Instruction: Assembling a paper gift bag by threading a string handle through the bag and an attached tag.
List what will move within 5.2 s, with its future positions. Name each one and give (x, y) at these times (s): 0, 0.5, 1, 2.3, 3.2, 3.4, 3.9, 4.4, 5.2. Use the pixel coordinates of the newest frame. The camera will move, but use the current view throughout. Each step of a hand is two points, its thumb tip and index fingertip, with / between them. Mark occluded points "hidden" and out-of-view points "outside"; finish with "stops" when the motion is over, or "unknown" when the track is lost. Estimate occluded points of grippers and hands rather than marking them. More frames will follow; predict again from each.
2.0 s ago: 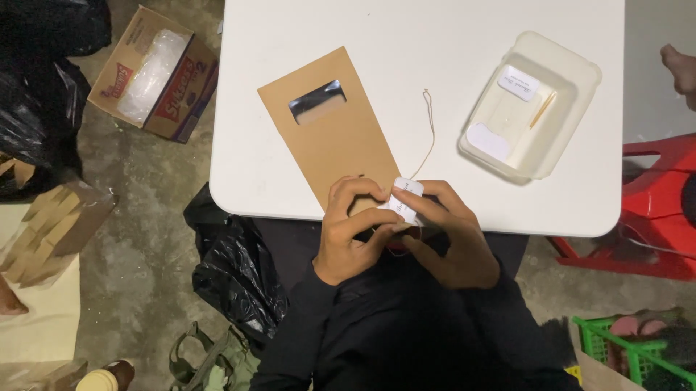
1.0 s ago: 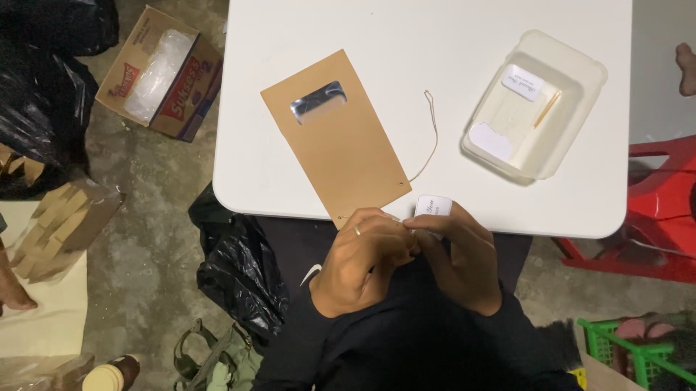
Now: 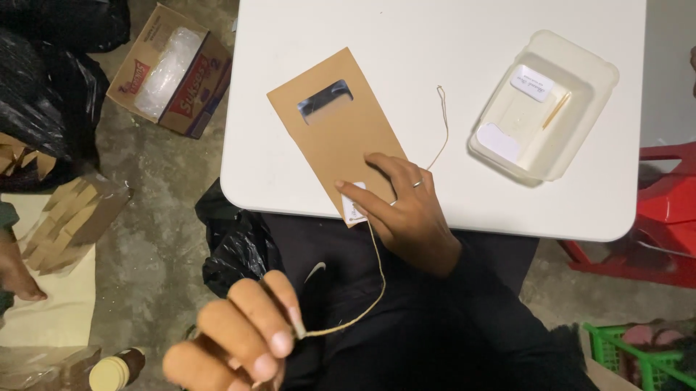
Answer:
brown paper gift bag with window: (339, 136) (342, 131) (344, 131) (349, 135) (349, 127) stops
white thank-you tag: (355, 203) (358, 183) hidden hidden hidden hidden hidden hidden hidden
thin twine string: (383, 285) (394, 251) (393, 242) (394, 239) (388, 236) stops
left hand: (228, 377)/(240, 389) (392, 199)/(395, 196) (399, 187)/(400, 186) (395, 196)/(396, 195) (389, 203)/(394, 200) (388, 202)/(393, 198) (388, 195)/(394, 193) (390, 198)/(393, 195) (393, 204)/(400, 200)
right hand: (366, 198)/(342, 187) (420, 179)/(413, 161) (420, 187)/(414, 160) (410, 193)/(409, 175) (401, 209)/(414, 168) stops

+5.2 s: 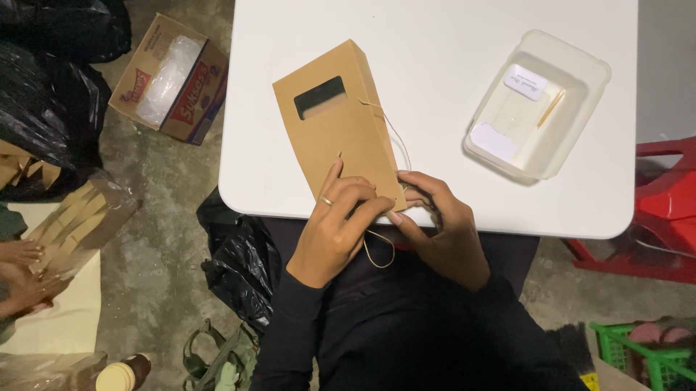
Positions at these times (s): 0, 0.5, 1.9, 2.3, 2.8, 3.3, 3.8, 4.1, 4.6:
brown paper gift bag with window: (338, 133) (339, 133) (337, 137) (338, 138) (335, 139) (336, 138) (336, 144) (338, 143) (346, 147)
white thank-you tag: hidden hidden hidden (329, 199) (326, 202) (317, 210) (309, 218) stops
thin twine string: (381, 238) (381, 239) (370, 262) (363, 266) (363, 269) (369, 273) (396, 175) (397, 175) (394, 188)
left hand: (384, 208)/(391, 203) (384, 205)/(386, 201) (381, 204)/(384, 205) (375, 206)/(380, 213) (372, 209)/(381, 212) (382, 221)/(386, 207) (368, 217)/(381, 206) stops
right hand: (395, 215)/(405, 175) (393, 214)/(403, 176) (390, 220)/(399, 179) (389, 220)/(397, 179) (387, 223)/(395, 178) (388, 222)/(397, 176) (398, 220)/(396, 184) (395, 213)/(397, 186) (387, 222)/(389, 194)

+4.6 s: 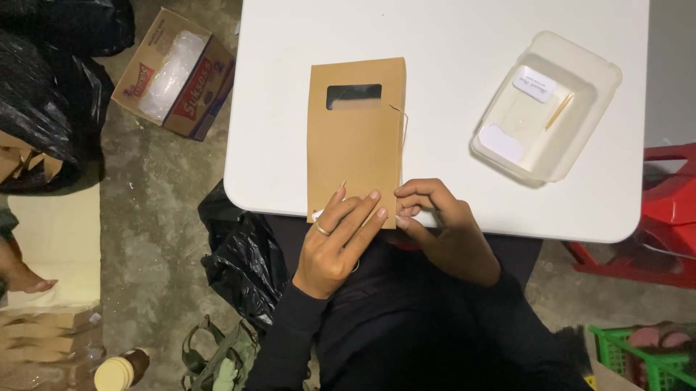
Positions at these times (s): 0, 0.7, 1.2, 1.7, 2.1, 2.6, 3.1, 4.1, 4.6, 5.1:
brown paper gift bag with window: (355, 144) (356, 143) (350, 142) (347, 143) (347, 144) (342, 138) (336, 127) stops
white thank-you tag: (319, 215) (319, 215) (318, 210) (317, 205) (311, 208) (303, 204) (304, 188) (308, 204) stops
thin twine string: (401, 187) (404, 204) (414, 198) (409, 194) (390, 207) (387, 211) (401, 208) (441, 220) (428, 205) (425, 217)
left hand: (375, 218)/(390, 208) (368, 240)/(388, 211) (357, 232)/(377, 213) (355, 225)/(371, 214) (351, 217)/(367, 216) (347, 213)/(361, 205) (363, 217)/(356, 190) (438, 221)/(441, 214) (411, 207)/(412, 209) (420, 212)/(421, 213)
right hand: (394, 221)/(397, 193) (403, 220)/(407, 198) (420, 198)/(423, 190) (441, 198)/(419, 171) (393, 206)/(392, 214) (396, 209)/(397, 218) (426, 209)/(430, 222) (449, 215)/(449, 216) (452, 204)/(456, 209) (435, 217)/(441, 217)

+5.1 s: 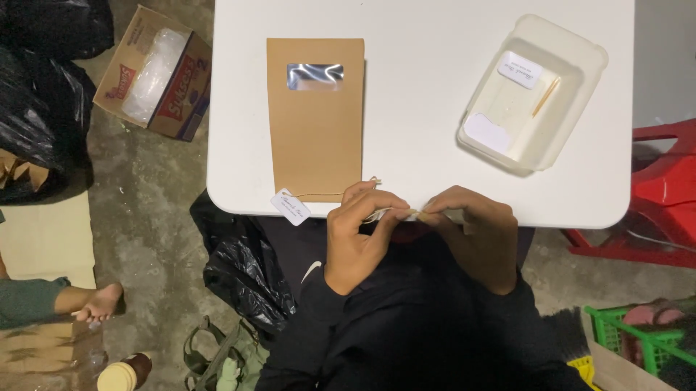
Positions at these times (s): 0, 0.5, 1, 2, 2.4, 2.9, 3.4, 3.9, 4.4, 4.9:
thin twine string: (411, 213) (399, 212) (401, 211) (406, 214) (413, 222) (409, 219) (409, 218) (420, 210) (438, 200) (441, 203)
left hand: (405, 208)/(407, 209) (393, 203)/(392, 209) (399, 207)/(398, 211) (427, 243)/(410, 188) (415, 219)/(418, 225) (405, 209)/(402, 220) (407, 208)/(402, 219) (403, 205)/(385, 200) (375, 184)/(369, 171) (391, 194)/(368, 183)
right hand: (421, 212)/(427, 212) (412, 232)/(423, 229) (411, 224)/(422, 217) (426, 209)/(433, 212) (427, 217)/(429, 226) (422, 220)/(422, 217) (422, 216)/(419, 212) (457, 218)/(458, 217) (520, 210)/(524, 211) (528, 212)/(529, 222)

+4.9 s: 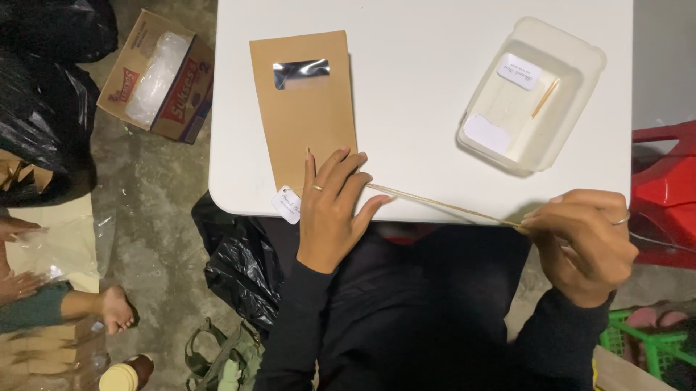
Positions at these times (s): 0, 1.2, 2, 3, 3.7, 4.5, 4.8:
brown paper gift bag with window: (308, 113) (305, 112) (305, 112) (305, 112) (305, 112) (296, 112) (290, 115)
thin twine string: (440, 204) (421, 204) (418, 208) (418, 212) (436, 218) (438, 188) (436, 194)
left hand: (391, 195)/(368, 185) (414, 198)/(415, 207) (415, 201)/(415, 212) (418, 203)/(421, 210) (423, 210)/(418, 212) (353, 176)/(372, 161) (402, 207)/(383, 158)
right hand: (528, 213)/(528, 222) (423, 213)/(436, 196) (427, 207)/(426, 213) (431, 211)/(430, 203) (462, 215)/(460, 216) (520, 196)/(523, 195) (507, 214)/(508, 209)

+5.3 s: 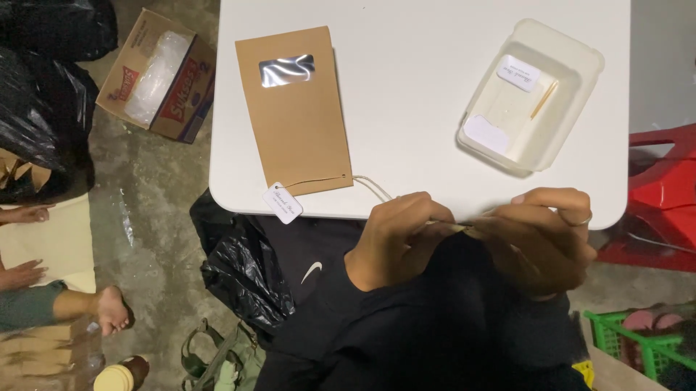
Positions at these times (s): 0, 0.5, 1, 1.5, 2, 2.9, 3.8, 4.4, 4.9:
thin twine string: (381, 191) (375, 185) (390, 206) (395, 209) (405, 203) (391, 215) (406, 212) (402, 203) (401, 203)
left hand: (450, 223)/(449, 228) (433, 206)/(429, 220) (391, 187)/(401, 190) (398, 192)/(406, 195) (398, 194)/(407, 196) (407, 204)/(414, 189) (406, 208)/(413, 210) (398, 201)/(400, 202) (401, 201)/(401, 201)
right hand: (480, 219)/(484, 220) (452, 208)/(458, 211) (416, 203)/(417, 207) (418, 198)/(418, 199) (419, 196)/(417, 203) (419, 197)/(415, 200) (416, 202)/(413, 211) (421, 201)/(410, 201) (411, 208)/(409, 199)

